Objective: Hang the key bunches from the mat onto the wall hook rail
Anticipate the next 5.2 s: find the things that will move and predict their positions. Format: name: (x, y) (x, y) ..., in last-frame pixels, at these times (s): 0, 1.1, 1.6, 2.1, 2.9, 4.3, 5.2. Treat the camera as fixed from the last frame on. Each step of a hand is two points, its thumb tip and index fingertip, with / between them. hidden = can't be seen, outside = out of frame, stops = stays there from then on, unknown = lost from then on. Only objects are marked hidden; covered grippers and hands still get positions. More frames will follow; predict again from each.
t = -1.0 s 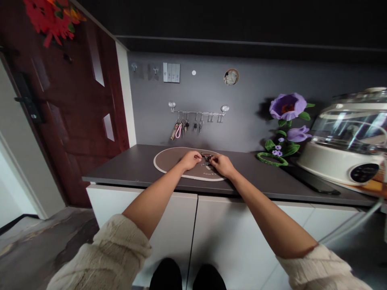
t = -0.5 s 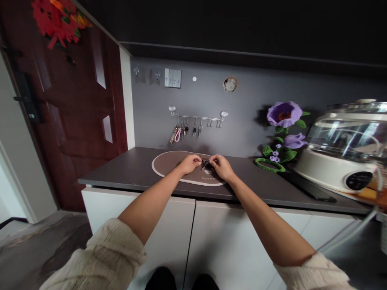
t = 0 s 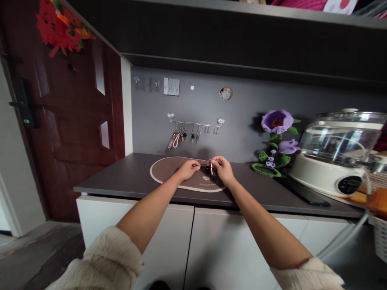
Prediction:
key bunch with red tag: (212, 168) (207, 143) (205, 139) (204, 141) hidden (204, 143) (204, 143)
right hand: (212, 160)/(213, 161) (208, 133)/(209, 134) stops

